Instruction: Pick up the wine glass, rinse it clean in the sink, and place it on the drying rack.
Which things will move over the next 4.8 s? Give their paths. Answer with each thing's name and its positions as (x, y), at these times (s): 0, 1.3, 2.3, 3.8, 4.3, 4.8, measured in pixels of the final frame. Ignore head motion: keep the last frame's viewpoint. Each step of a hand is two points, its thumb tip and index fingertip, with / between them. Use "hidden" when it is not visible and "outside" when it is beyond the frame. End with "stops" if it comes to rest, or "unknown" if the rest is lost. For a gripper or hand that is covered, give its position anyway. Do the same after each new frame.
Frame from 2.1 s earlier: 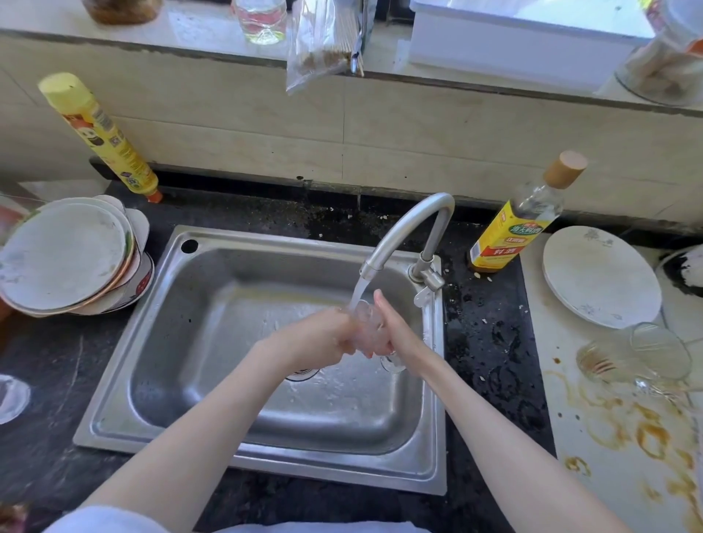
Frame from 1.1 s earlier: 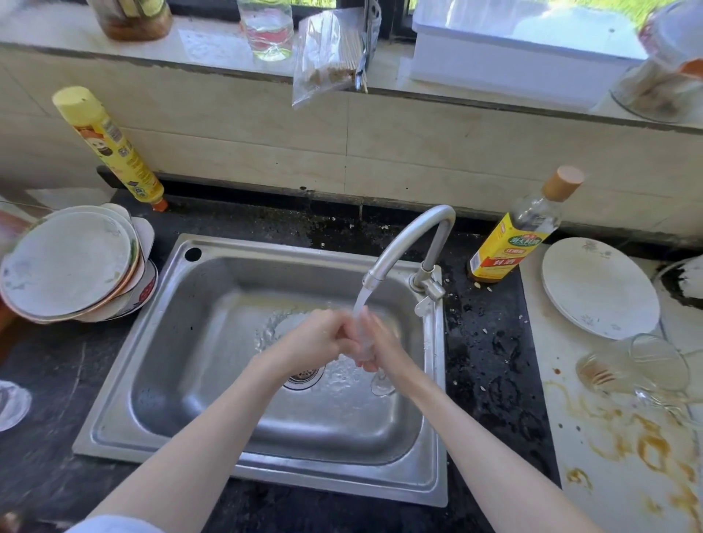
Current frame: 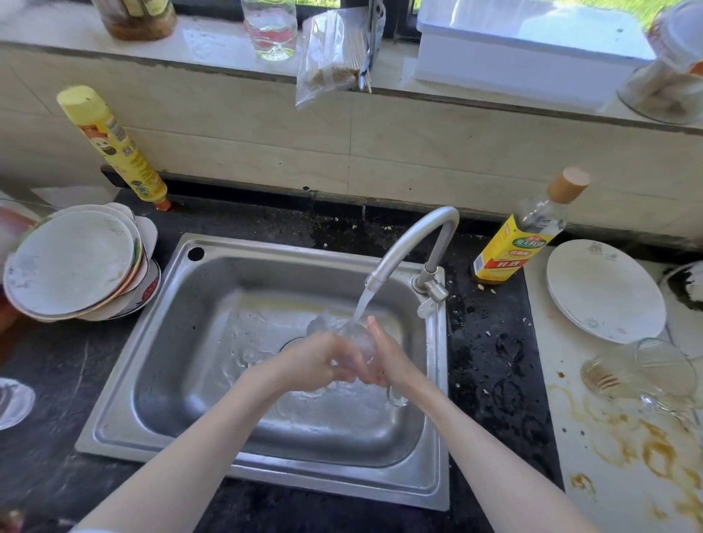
small clear wine glass: (362, 349) (364, 353) (364, 347) (350, 343) (325, 340) (318, 338)
left hand: (351, 375)/(364, 377) (357, 379)/(368, 378) (351, 361)/(344, 350) (339, 326)/(342, 314) (291, 318)/(306, 332) (283, 324)/(301, 339)
right hand: (370, 310)/(342, 344) (358, 312)/(338, 353) (372, 310)/(352, 365) (361, 325)/(354, 354) (357, 314)/(347, 341) (345, 320)/(340, 321)

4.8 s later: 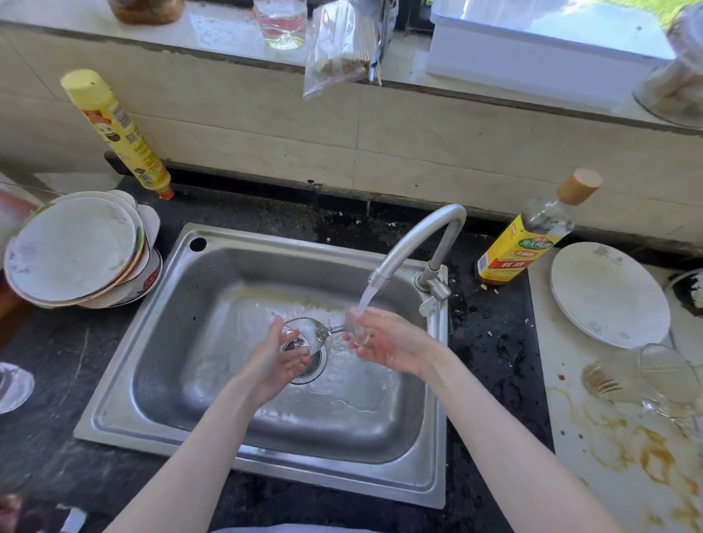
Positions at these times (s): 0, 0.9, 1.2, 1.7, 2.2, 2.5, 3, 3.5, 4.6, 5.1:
small clear wine glass: (319, 333) (341, 308) (347, 294) (355, 324) (351, 326) (355, 328) (359, 326) (366, 308) (370, 333) (379, 358)
metal faucet handle: (431, 302) (431, 302) (431, 302) (431, 302) (431, 302) (431, 302) (431, 302) (446, 280) (447, 287) (447, 287)
left hand: (284, 318)/(302, 334) (332, 264)/(343, 272) (356, 274)/(335, 257) (371, 328)/(359, 289) (371, 344)/(355, 299) (372, 343)/(359, 300) (377, 342)/(364, 299) (385, 326)/(375, 281) (367, 364)/(349, 325) (355, 379)/(341, 323)
right hand: (347, 316)/(341, 317) (349, 327)/(347, 342) (360, 317)/(356, 322) (339, 340)/(348, 318) (341, 344)/(347, 310) (402, 341)/(405, 321) (417, 320)/(408, 314) (460, 280)/(446, 278) (393, 307)/(384, 309) (381, 348)/(376, 349)

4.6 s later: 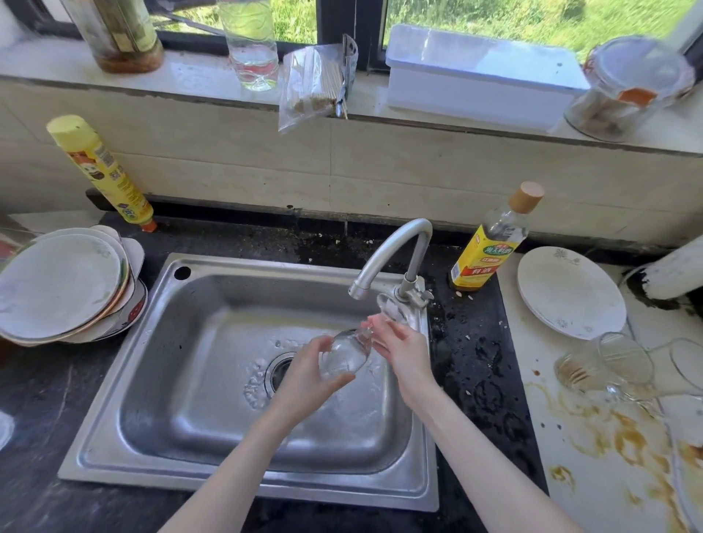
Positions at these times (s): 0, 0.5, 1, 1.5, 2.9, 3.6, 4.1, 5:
small clear wine glass: (354, 344) (361, 373) (415, 524) hidden hidden hidden hidden hidden
left hand: (354, 374)/(334, 339) (342, 386)/(326, 336) outside/(346, 411) unknown
right hand: (373, 317)/(366, 320) (364, 355)/(360, 356) (413, 472)/(420, 450) unknown

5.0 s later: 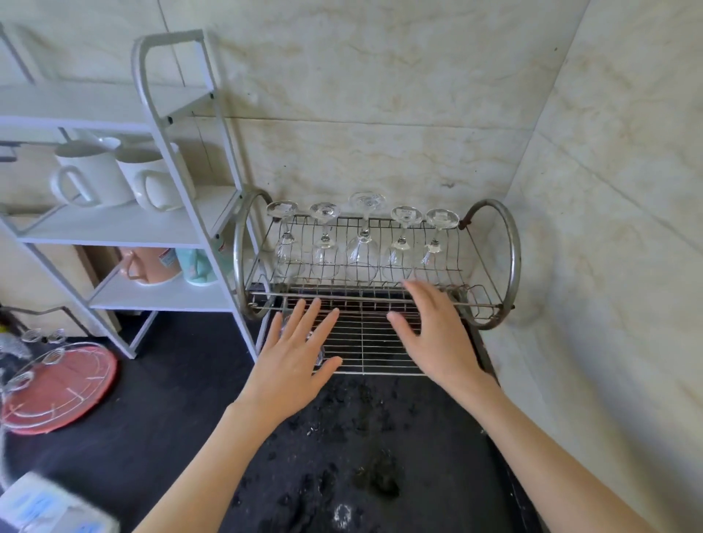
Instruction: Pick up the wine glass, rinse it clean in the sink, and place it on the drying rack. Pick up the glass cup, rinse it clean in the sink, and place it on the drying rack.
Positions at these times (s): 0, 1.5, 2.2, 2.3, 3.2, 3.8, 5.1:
right hand: (389, 309)/(403, 274) outside outside outside outside unknown

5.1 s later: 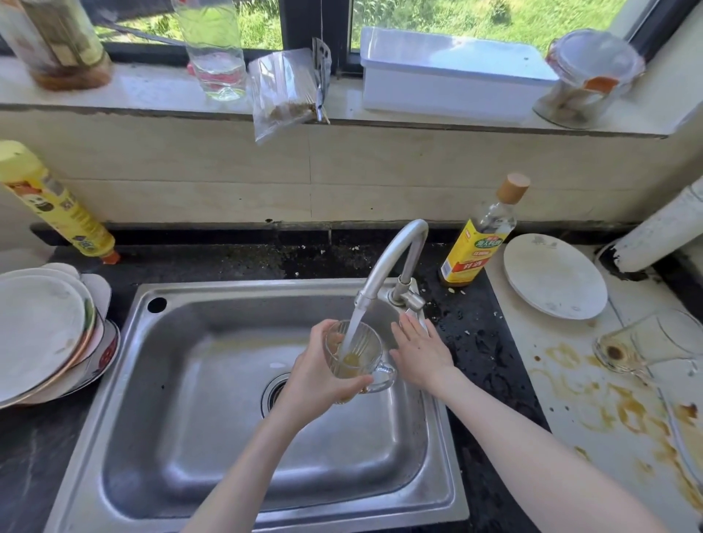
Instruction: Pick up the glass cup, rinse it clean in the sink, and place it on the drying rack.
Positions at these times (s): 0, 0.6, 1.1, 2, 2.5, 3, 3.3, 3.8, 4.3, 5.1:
ribbed glass cup with handle: (353, 357) (303, 377) (283, 376) (346, 354) (349, 361) (340, 368) (332, 364) (346, 368) (352, 366) (368, 373)
left hand: (371, 381)/(345, 324) (327, 404)/(299, 351) (310, 395)/(272, 346) (346, 347)/(331, 333) (356, 347)/(315, 333) (334, 328)/(316, 325) (311, 334)/(314, 327) (336, 346)/(308, 324) (344, 354)/(316, 328) (332, 325)/(338, 339)
right hand: (394, 343)/(395, 315) (348, 353)/(352, 351) (338, 364)/(341, 371) (374, 342)/(352, 358) (380, 337)/(365, 353) (367, 340)/(350, 350) (346, 339)/(336, 340) (339, 338)/(352, 331) (349, 332)/(351, 330) (370, 332)/(367, 339)

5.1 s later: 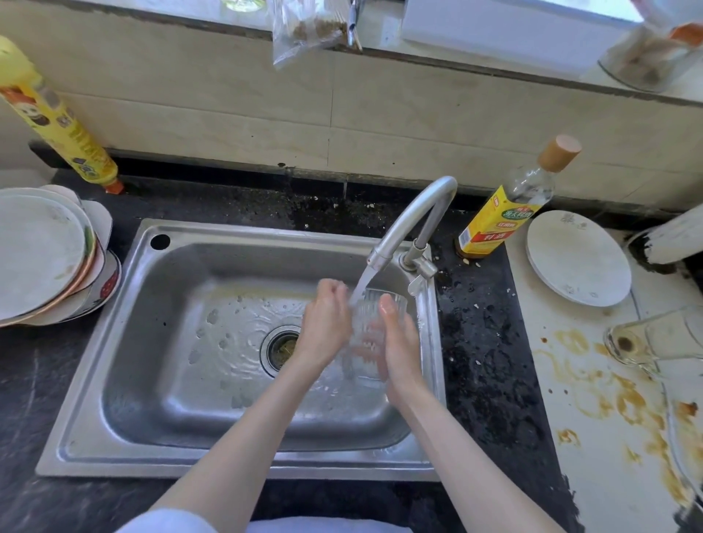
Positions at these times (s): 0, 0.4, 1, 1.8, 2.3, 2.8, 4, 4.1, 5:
ribbed glass cup with handle: (370, 335) (370, 325) (356, 324) (346, 313) (356, 312) (361, 316) (374, 320) (374, 322) (373, 327)
left hand: (339, 283)/(344, 298) (338, 301)/(342, 307) (330, 301)/(334, 302) (329, 311)/(342, 310) (361, 341)/(361, 326) (367, 312)/(382, 306) (374, 295)/(406, 310) (363, 296)/(399, 313) (407, 317)/(405, 332)
right hand: (379, 294)/(374, 301) (386, 285)/(366, 293) (367, 305)/(351, 300) (358, 336)/(353, 359) (372, 296)/(394, 322) (374, 291)/(365, 286) (389, 292)/(381, 309) (387, 292)/(378, 309) (392, 300)/(382, 316)

